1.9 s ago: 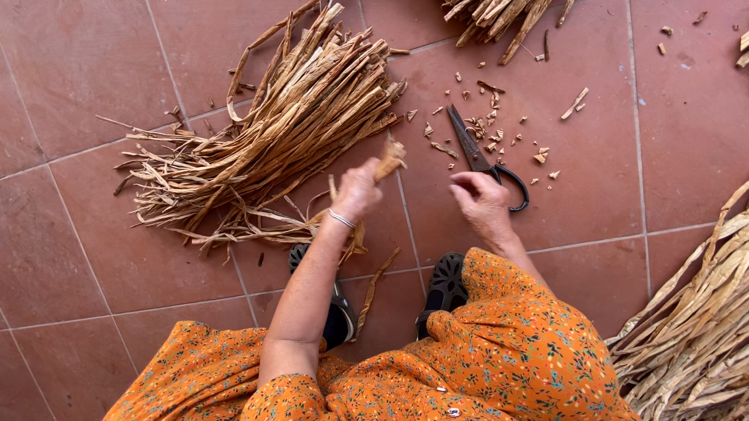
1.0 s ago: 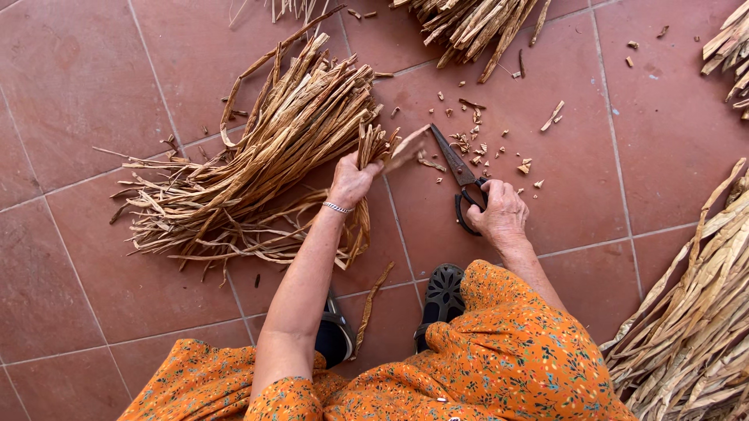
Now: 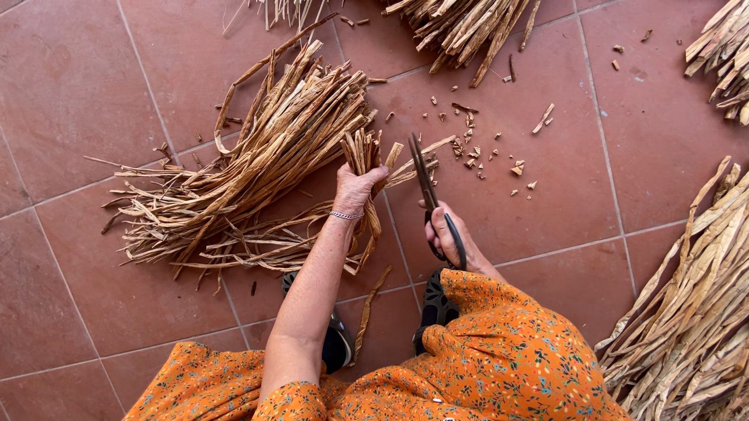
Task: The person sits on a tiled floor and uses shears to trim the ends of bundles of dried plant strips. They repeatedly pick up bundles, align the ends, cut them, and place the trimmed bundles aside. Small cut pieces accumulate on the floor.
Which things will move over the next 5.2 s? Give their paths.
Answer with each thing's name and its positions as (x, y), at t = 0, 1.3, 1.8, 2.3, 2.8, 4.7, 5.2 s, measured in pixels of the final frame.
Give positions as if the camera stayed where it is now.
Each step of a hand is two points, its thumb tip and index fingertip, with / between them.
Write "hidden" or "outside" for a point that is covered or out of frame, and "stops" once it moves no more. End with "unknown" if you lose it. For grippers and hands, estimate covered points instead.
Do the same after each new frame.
black-handled metal shears: (432, 203) (484, 179) (483, 181) (503, 201) stops
thick handful of dried strips: (362, 187) (369, 188) (371, 192) (373, 207) (379, 213) hidden outside
left hand: (385, 168)/(378, 159) (395, 171)/(389, 158) (390, 180)/(387, 175) (399, 191)/(398, 180) (406, 202)/(405, 193) unknown
right hand: (439, 207)/(422, 204) (465, 196)/(487, 178) (473, 206)/(491, 175) (451, 201)/(461, 183) (444, 176)/(434, 169) (508, 81)/(503, 93) (456, 129)/outside

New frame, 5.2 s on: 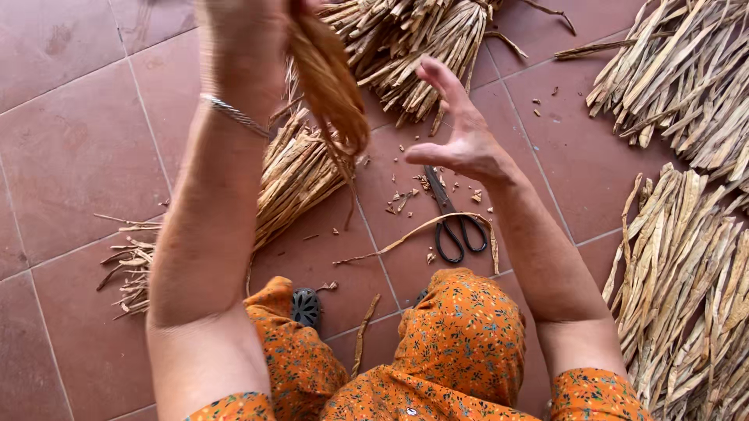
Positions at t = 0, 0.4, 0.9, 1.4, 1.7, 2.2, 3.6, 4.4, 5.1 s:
black-handled metal shears: (447, 210) (447, 210) (447, 210) (447, 210) (447, 210) (447, 210) (447, 210) (447, 210) (519, 184)
thick handful of dried strips: (325, 76) (358, 53) (386, 76) (409, 80) (363, 74) (371, 94) (442, 129) (433, 129) (412, 140)
right hand: (410, 156)/(431, 64) (404, 122)/(384, 95) (445, 138)/(433, 127) (485, 186)/(497, 155) (493, 200)/(513, 161) (378, 169)/(379, 147) (557, 188)/(586, 144) (483, 227)/(492, 210) (492, 223)/(500, 209)

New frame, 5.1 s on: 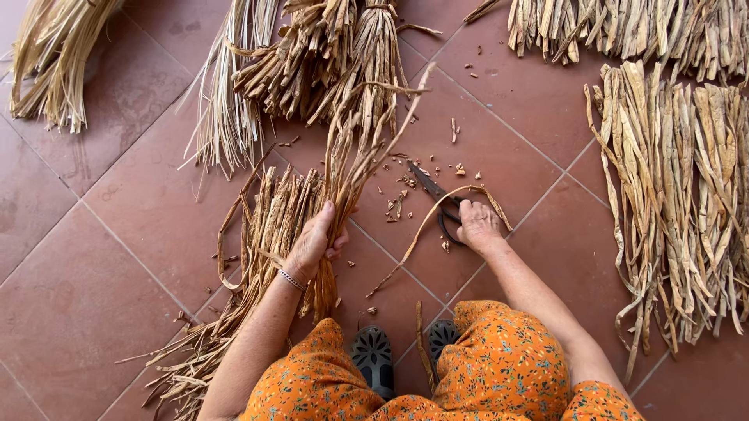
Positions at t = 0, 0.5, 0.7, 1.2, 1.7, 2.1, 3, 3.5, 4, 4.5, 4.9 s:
black-handled metal shears: (440, 196) (496, 230) (501, 207) (474, 166) (472, 190) (436, 216) (433, 222) (431, 224) (427, 219) (455, 219) (462, 225)
thick handful of dried strips: (341, 196) (339, 197) (344, 199) (355, 203) (348, 203) (346, 206) (352, 211) (351, 211) (356, 216) (351, 214) (346, 216)
left hand: (327, 201)/(356, 212) (327, 211)/(336, 236) (332, 215)/(338, 239) (342, 225)/(345, 238) (334, 213)/(341, 239) (333, 212)/(346, 236) (338, 215)/(352, 238) (337, 215)/(349, 241) (342, 221)/(347, 248) (347, 230)/(350, 243) (346, 232)/(348, 239)
right hand: (466, 226)/(466, 210) (487, 238)/(483, 232) (508, 226)/(476, 216) (490, 164)/(436, 173) (476, 206)/(453, 191) (429, 242)/(439, 204) (431, 249)/(433, 211) (428, 254)/(430, 212) (423, 249)/(428, 207) (452, 238)/(446, 215) (461, 245)/(456, 218)

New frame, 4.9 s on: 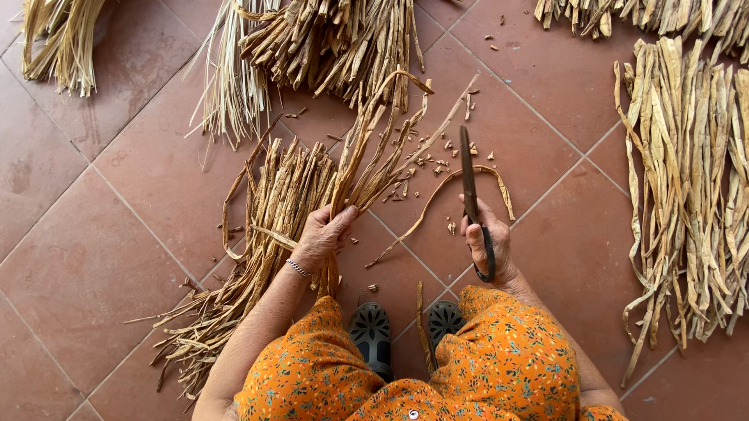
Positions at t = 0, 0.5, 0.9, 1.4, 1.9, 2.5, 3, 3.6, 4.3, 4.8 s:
black-handled metal shears: (472, 206) (454, 233) (460, 247) (471, 253) stops
thick handful of dried strips: (350, 194) (305, 160) (309, 141) (422, 201) (461, 213) (733, 111) (627, 186) (630, 191) hidden hidden
single long curved dried strip: (440, 187) (440, 187) (440, 187) (440, 187) (440, 187) (440, 187) (440, 187) (579, 103) (383, 225) (207, 279)
left hand: (351, 210)/(353, 218) (322, 190)/(328, 192) (330, 187)/(336, 192) (402, 241)/(400, 186) (407, 254)/(415, 188) (399, 258)/(411, 205) (405, 258)/(413, 209) (403, 269)/(411, 235) (425, 238)/(433, 248) (403, 255)/(404, 271)
right hand: (469, 226)/(466, 197) (443, 253)/(457, 229) (463, 273)/(471, 246) (426, 264)/(420, 232) (465, 187)/(454, 195) (745, 94)/(720, 92) (653, 187)/(640, 183) (505, 204)/(517, 202) (469, 197)/(462, 190) (518, 95)/(509, 113)

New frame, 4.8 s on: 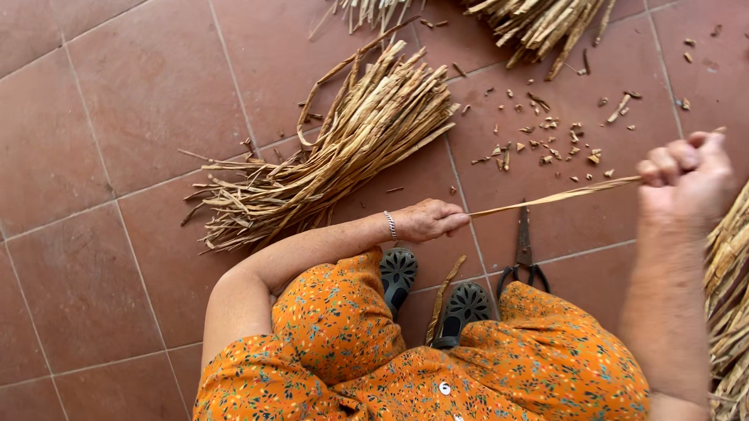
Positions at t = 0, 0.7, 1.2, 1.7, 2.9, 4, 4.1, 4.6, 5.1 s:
single long curved dried strip: (556, 196) (472, 176) (475, 181) (487, 171) (495, 165) hidden hidden hidden hidden
small bunch of brown dried strips: hidden hidden hidden (427, 84) (468, 147) (496, 170) (482, 178) (545, 134) (465, 154)
left hand: (466, 222)/(452, 235) (359, 98)/(356, 95) (370, 103)/(361, 100) (406, 125)/(409, 123) (452, 165)/(467, 169) (412, 112)/(410, 111) (436, 142)/(434, 141) (443, 190)/(444, 199) (470, 160)/(477, 103)
right hand: (704, 134)/(681, 147) (500, 84)/(499, 93) (483, 115)/(485, 120) (514, 87)/(498, 88) (510, 92)/(502, 86) (515, 96)/(501, 98) (513, 92)/(497, 90) (632, 41)/(615, 48) (481, 108)/(466, 96)

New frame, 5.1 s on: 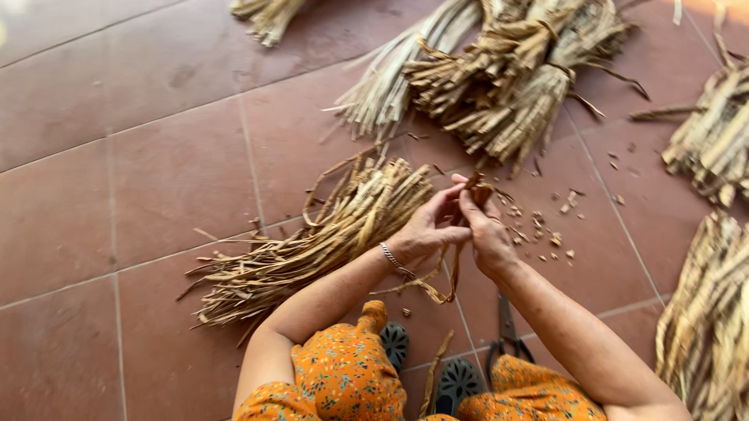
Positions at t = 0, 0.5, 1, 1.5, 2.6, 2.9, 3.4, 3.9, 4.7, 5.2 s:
black-handled metal shears: (508, 336) (508, 336) (504, 322) (509, 316) (514, 243) (506, 250) stops
small bunch of brown dried strips: (459, 228) (442, 248) (425, 247) (423, 247) (446, 231) (439, 234) (448, 240) (448, 240) (443, 247) (449, 251)
left hand: (464, 233)/(466, 189) (456, 231)/(464, 222) (445, 228)/(442, 234) (440, 226)/(441, 224) (462, 211)/(463, 210) (456, 213)/(457, 214) (464, 221)/(467, 218) (464, 223)/(466, 219) (458, 216)/(464, 239) (467, 227)/(464, 251)
right hand: (470, 192)/(457, 183) (471, 216)/(456, 214) (499, 342)/(516, 329) (510, 346)/(523, 331) (519, 260)/(494, 232) (521, 271)/(482, 238) (506, 266)/(486, 237) (496, 265)/(485, 238) (502, 268)/(494, 239) (499, 271)/(489, 239)

